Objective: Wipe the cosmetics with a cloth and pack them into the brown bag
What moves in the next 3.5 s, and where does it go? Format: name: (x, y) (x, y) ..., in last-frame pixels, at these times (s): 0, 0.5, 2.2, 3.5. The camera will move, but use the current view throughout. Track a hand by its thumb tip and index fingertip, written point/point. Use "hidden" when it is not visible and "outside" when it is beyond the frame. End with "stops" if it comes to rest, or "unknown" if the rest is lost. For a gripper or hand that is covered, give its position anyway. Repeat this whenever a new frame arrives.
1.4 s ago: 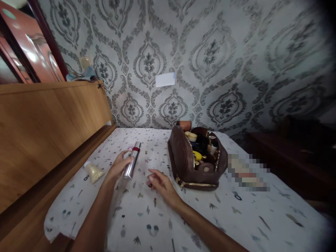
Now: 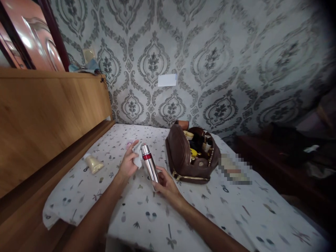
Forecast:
silver bottle with red band: (150, 166) (152, 170) (160, 166) (169, 170)
small white cloth: (137, 159) (140, 155) hidden (159, 175)
right hand: (151, 182)/(153, 168) (157, 183)/(153, 173) (157, 179)/(157, 174) (169, 167)/(171, 163)

